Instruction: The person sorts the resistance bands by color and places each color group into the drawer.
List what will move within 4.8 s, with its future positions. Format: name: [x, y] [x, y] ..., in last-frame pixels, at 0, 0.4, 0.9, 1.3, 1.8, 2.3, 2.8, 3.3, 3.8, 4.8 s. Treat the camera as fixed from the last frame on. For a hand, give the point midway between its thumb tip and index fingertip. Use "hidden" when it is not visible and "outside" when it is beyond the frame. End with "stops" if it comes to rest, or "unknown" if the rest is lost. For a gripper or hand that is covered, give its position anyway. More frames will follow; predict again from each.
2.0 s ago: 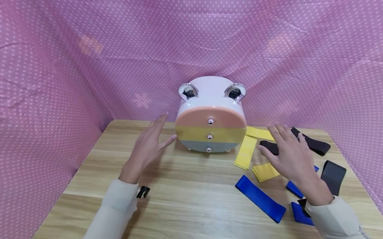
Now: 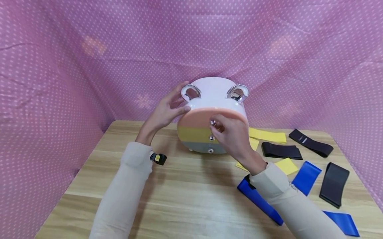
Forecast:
peach drawer with silver knob: [211, 119] [211, 119] [212, 122] [213, 128] [213, 135] [213, 136] stops
right hand: [207, 123] [207, 124] [207, 131] [208, 141] [209, 149] [209, 151] [210, 153] [230, 167] [244, 177] [239, 179]

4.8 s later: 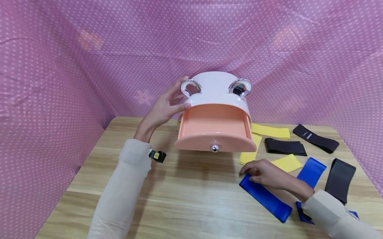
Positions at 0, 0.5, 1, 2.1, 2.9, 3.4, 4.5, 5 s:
blue resistance band: [266, 199] [266, 198] [268, 200] [276, 174] [255, 133] [239, 101] [200, 120] [213, 124]
right hand: [241, 176] [241, 179] [243, 181] [268, 165] unknown

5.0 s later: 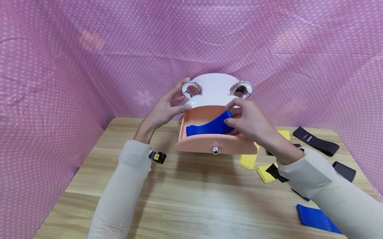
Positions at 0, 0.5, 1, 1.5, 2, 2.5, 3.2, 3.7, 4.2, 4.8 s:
blue resistance band: [301, 195] [301, 195] [301, 195] [301, 195] [301, 195] [301, 195] [309, 179] [309, 179] [310, 178] [312, 174]
right hand: [221, 118] [226, 123] [247, 120] [288, 140] [311, 152] [315, 160] [311, 161] [311, 163] [313, 162] [314, 159]

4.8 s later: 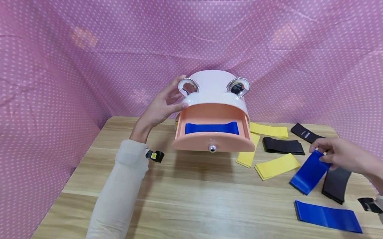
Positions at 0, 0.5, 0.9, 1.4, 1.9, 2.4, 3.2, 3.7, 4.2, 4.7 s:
blue resistance band: [310, 172] [309, 154] [293, 132] [272, 107] [226, 104] [200, 108] [181, 113] [192, 118] [210, 124] [212, 128]
right hand: [312, 155] [310, 137] [298, 115] [278, 88] [230, 88] [201, 95] [180, 95] [198, 102] [217, 112] [228, 119]

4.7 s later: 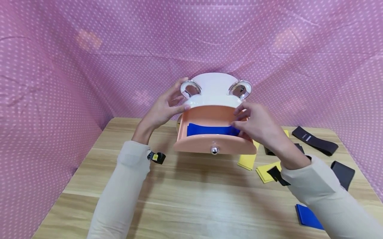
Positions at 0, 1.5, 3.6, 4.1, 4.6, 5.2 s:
blue resistance band: [309, 217] [309, 217] hidden hidden [319, 194] [301, 159]
right hand: [229, 121] [292, 166] unknown

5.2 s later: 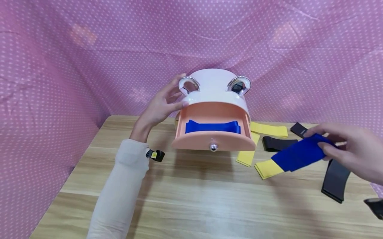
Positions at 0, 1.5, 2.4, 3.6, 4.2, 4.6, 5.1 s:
blue resistance band: [303, 153] [208, 100] [210, 119] [215, 126] stops
right hand: [309, 139] [207, 86] [212, 105] [235, 118] [235, 135] [218, 150] [210, 152]

